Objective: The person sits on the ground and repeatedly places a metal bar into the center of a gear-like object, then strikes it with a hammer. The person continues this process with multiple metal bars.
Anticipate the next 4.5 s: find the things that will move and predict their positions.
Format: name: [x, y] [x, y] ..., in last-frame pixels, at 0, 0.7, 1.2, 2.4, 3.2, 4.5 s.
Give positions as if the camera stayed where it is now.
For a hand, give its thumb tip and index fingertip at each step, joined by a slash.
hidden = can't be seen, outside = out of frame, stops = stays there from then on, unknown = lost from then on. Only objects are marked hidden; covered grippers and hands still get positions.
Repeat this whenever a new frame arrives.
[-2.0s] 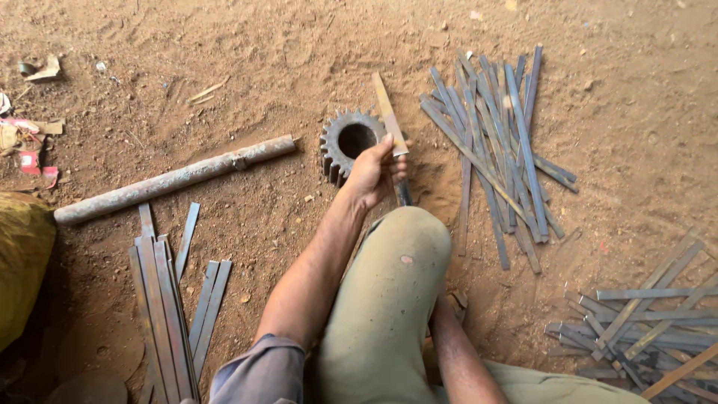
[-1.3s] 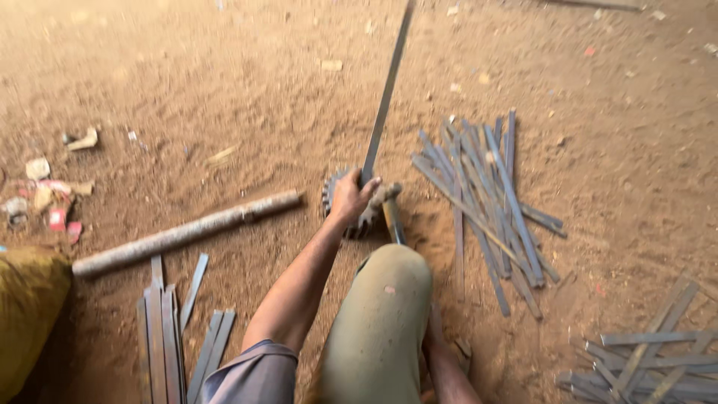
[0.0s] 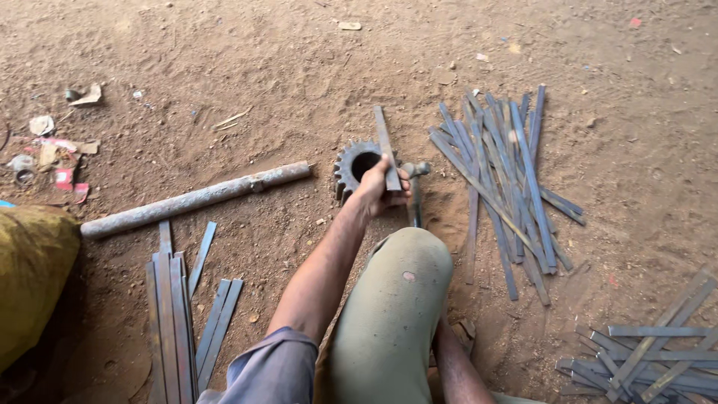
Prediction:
ball-peen hammer: [415, 204] [419, 170] [412, 188] [385, 168] [408, 196] [417, 176]
flat blue-grey metal bar: [386, 148] [356, 206] [351, 209] [333, 227] [376, 137] [368, 156]
left hand: [381, 157]/[401, 176] [329, 313]/[339, 319] [308, 336]/[316, 337] [299, 323]/[310, 348] [371, 157]/[388, 171] [341, 241]/[339, 256]
right hand: [410, 273]/[411, 266] [412, 240]/[430, 221] [409, 248]/[425, 228] [401, 237]/[410, 215] [428, 266]/[425, 269] [421, 242]/[427, 237]

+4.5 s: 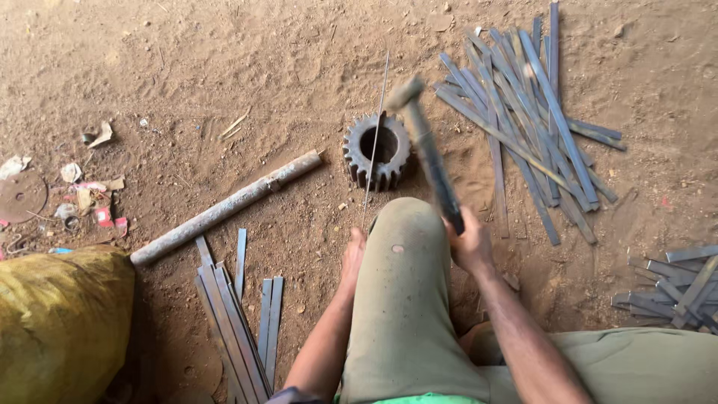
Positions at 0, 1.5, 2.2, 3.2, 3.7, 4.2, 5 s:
ball-peen hammer: [430, 151] [436, 172] [433, 181] [443, 171] [412, 159] [418, 154] [406, 165]
flat blue-grey metal bar: [376, 140] [408, 77] [414, 113] [379, 142] [372, 173] [366, 199] [362, 212]
left hand: [365, 231]/[366, 246] [392, 144]/[401, 157] [410, 131]/[425, 139] [357, 226]/[358, 233] [356, 254]/[352, 260] [337, 295]/[347, 318] [350, 293]/[346, 308]
right hand: [446, 219]/[451, 213] [449, 242]/[448, 235] [443, 243]/[442, 242] [448, 233]/[452, 234] [440, 217]/[446, 211] [432, 211]/[441, 208] [446, 233]/[444, 233]

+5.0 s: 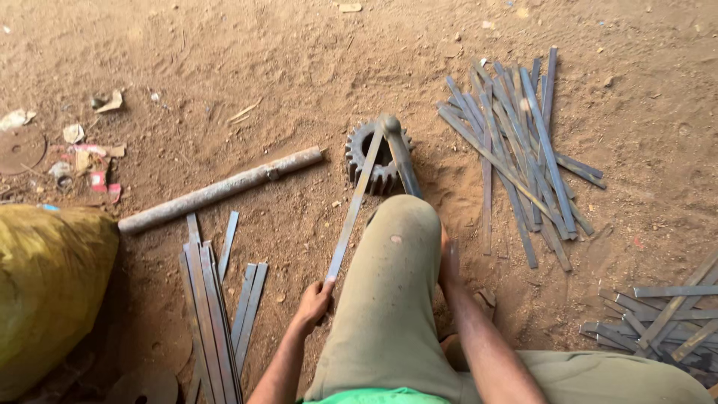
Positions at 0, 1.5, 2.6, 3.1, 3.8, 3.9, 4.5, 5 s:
ball-peen hammer: [403, 163] [448, 162] [467, 140] [414, 173] [431, 174] [431, 173] [439, 156] [417, 165]
flat blue-grey metal bar: [356, 202] [394, 128] [366, 203] [376, 149] [408, 102] [403, 105] [375, 157] [377, 183]
left hand: [334, 278]/[328, 292] [367, 203]/[370, 218] [332, 288]/[339, 318] [365, 219]/[367, 228] [410, 112]/[422, 122] [405, 131]/[414, 137] [357, 243]/[357, 258] [375, 286]/[379, 301]
right hand: [432, 231]/[431, 231] [454, 219]/[458, 213] [455, 205]/[459, 210] [431, 259]/[435, 257] [442, 250]/[443, 244] [441, 251]/[442, 246] [439, 216]/[441, 210] [441, 214]/[435, 214]

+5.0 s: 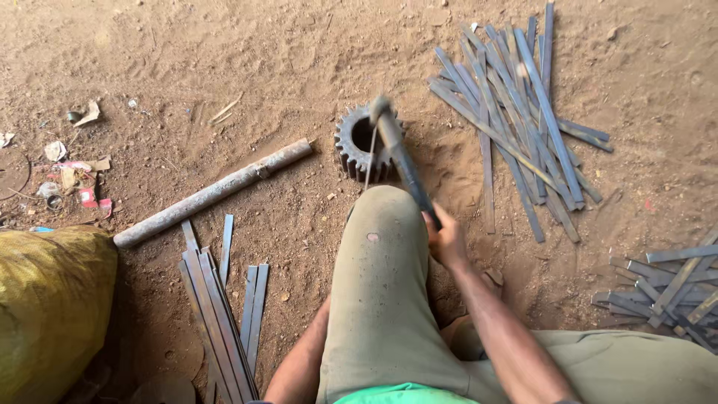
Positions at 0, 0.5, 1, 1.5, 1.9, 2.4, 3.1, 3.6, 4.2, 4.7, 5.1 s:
ball-peen hammer: [403, 160] [419, 129] [407, 158] [408, 123] [411, 144] [412, 142] [418, 145] [409, 188] [419, 183] [438, 222] [442, 226]
flat blue-grey metal bar: [368, 177] [367, 177] [367, 167] [418, 138] [469, 109] stops
flat rusty metal bar: [211, 328] [211, 328] [211, 328] [211, 328] [211, 328] [211, 328] [204, 344] [192, 270] [352, 122] [362, 89] [366, 80]
left hand: [373, 284]/[379, 298] [371, 302]/[376, 311] [352, 244]/[349, 247] [450, 140]/[442, 156] [278, 320]/[250, 331] [247, 397]/outside [251, 397]/outside [234, 342]/[224, 366] [349, 187]/[350, 193] [365, 113]/[380, 108] [368, 96]/[380, 108]
right hand: [430, 211]/[426, 209] [432, 199]/[430, 187] [431, 224]/[433, 214] [436, 236]/[437, 230] [440, 225]/[439, 223] [444, 192]/[434, 190] [467, 186]/[462, 183] [404, 227]/[418, 219] [422, 228]/[430, 224] [432, 248]/[440, 254] [437, 244]/[439, 253]

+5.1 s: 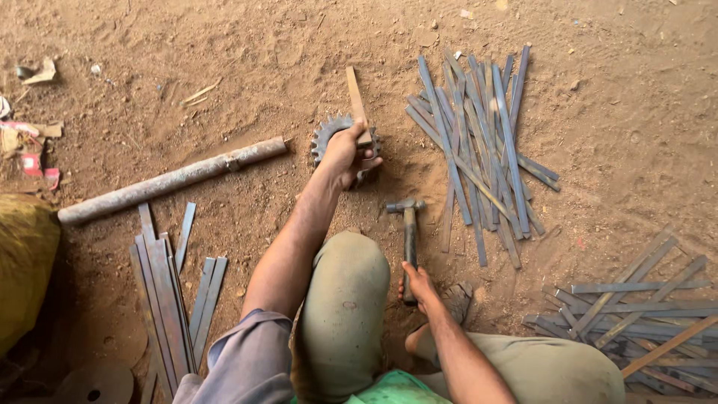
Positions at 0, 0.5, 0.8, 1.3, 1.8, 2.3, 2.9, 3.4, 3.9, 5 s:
ball-peen hammer: [411, 247] [412, 215] [399, 183] [391, 162] [401, 186] [402, 194] [398, 192] [396, 201] [396, 196] [380, 156]
flat rusty metal bar: [358, 105] [353, 124] [350, 144] [341, 188] [329, 204] [345, 18] [344, 141] [358, 118] [348, 126] [338, 196]
left hand: [358, 124]/[368, 138] [343, 199]/[346, 208] [328, 234]/[329, 247] [321, 281]/[323, 282] [306, 310]/[305, 308] [319, 127]/[320, 123] [329, 204]/[332, 216] [353, 127]/[377, 151] [342, 191]/[350, 205] [314, 289]/[322, 300]
right hand: [404, 264]/[404, 271] [400, 263]/[406, 263] [390, 233]/[402, 216] [396, 220]/[406, 201] [404, 229]/[407, 226] [404, 239]/[410, 233] [400, 237]/[405, 232] [397, 244]/[404, 240] [392, 242]/[400, 243] [383, 206]/[388, 206]

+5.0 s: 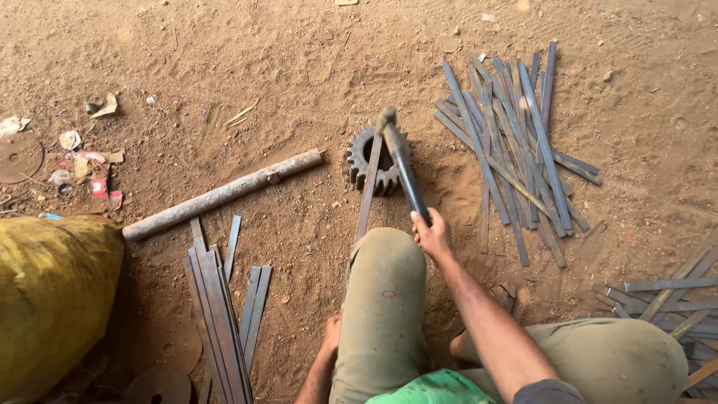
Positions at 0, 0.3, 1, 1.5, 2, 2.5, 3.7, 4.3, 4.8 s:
ball-peen hammer: [404, 168] [421, 195] [424, 200] [442, 180] [410, 189] [530, 146] [435, 220] [438, 241] [456, 245]
flat rusty metal bar: [365, 211] [359, 204] [405, 112] [380, 138] [371, 184] [363, 211] [408, 111] [409, 156] [419, 168]
left hand: [346, 303]/[355, 314] [342, 291]/[332, 294] [404, 131]/[424, 141] [349, 220]/[350, 231] [348, 259]/[343, 267] [340, 312]/[331, 316] [406, 126]/[421, 139] [422, 223]/[427, 226] [354, 155]/[342, 121]
right hand: [411, 217]/[415, 217] [424, 239]/[426, 242] [425, 241]/[424, 246] [432, 238]/[439, 240] [420, 235]/[428, 234] [466, 199]/[454, 190] [438, 259]/[449, 242] [427, 206]/[430, 208] [478, 202]/[481, 206]

